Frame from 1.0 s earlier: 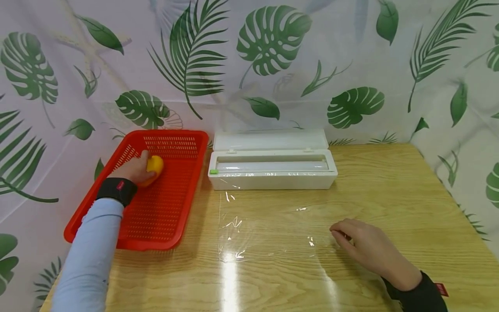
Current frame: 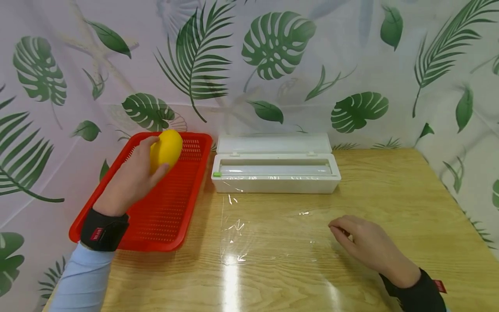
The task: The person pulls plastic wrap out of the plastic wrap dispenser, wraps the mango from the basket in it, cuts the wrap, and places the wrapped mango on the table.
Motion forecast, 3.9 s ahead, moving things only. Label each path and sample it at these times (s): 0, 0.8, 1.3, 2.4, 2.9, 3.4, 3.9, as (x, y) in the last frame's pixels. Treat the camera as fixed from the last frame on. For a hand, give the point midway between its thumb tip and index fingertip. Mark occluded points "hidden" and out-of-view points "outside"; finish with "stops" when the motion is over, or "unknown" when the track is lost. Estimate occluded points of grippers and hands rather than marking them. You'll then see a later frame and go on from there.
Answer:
yellow mango: (166, 151) (258, 205) (279, 222) (286, 219) (285, 222) (286, 226) (283, 226)
left hand: (179, 153) (259, 210) (277, 221) (286, 216) (287, 218) (288, 221) (269, 224)
right hand: (331, 223) (327, 219) (300, 221) (297, 214) (296, 218) (297, 221) (298, 221)

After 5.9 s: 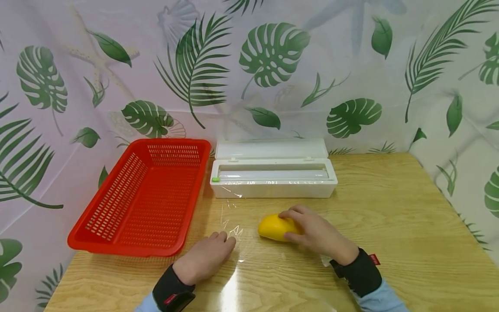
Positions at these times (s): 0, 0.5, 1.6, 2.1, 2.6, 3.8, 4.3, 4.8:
clear plastic wrap sheet: (270, 231) (270, 228) (274, 220) (280, 220) stops
left hand: (238, 241) (246, 227) (264, 210) (280, 205) (283, 206) (288, 221) stops

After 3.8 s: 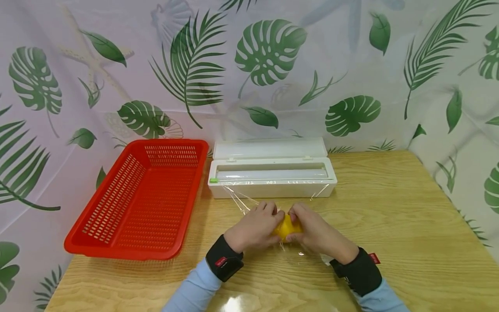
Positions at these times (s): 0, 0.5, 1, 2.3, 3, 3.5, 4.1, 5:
right hand: (295, 224) (295, 225) (294, 226) (294, 227) (294, 227) (296, 227) (326, 232) (337, 247)

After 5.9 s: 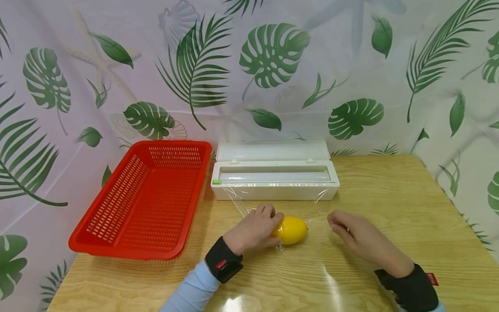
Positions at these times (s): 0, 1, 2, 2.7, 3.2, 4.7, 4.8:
yellow mango: (289, 231) (285, 230) (285, 230) (285, 230) (286, 228) (282, 216) (283, 216)
clear plastic wrap sheet: (289, 220) (281, 217) (281, 217) (282, 217) (282, 216) (280, 207) (280, 207)
left hand: (287, 224) (287, 222) (286, 220) (286, 222) (286, 219) (280, 211) (280, 211)
right hand: (331, 221) (291, 206) (290, 208) (291, 208) (301, 218) (291, 209) (291, 208)

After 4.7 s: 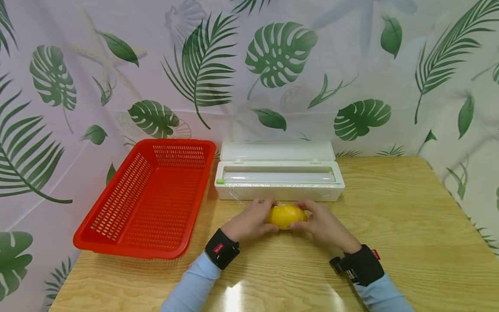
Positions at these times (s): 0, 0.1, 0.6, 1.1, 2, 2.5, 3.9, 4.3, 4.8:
right hand: (295, 210) (295, 209) (295, 209) (299, 200) (295, 198) (296, 203) stops

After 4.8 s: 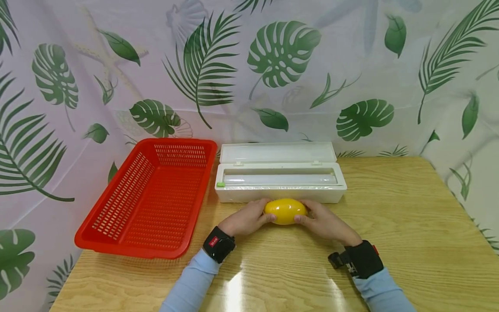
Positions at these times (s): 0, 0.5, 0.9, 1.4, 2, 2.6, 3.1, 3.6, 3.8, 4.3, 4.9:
right hand: (296, 205) (296, 206) (297, 207) (297, 207) (297, 208) (300, 208) (305, 212) (301, 213) (301, 212) stops

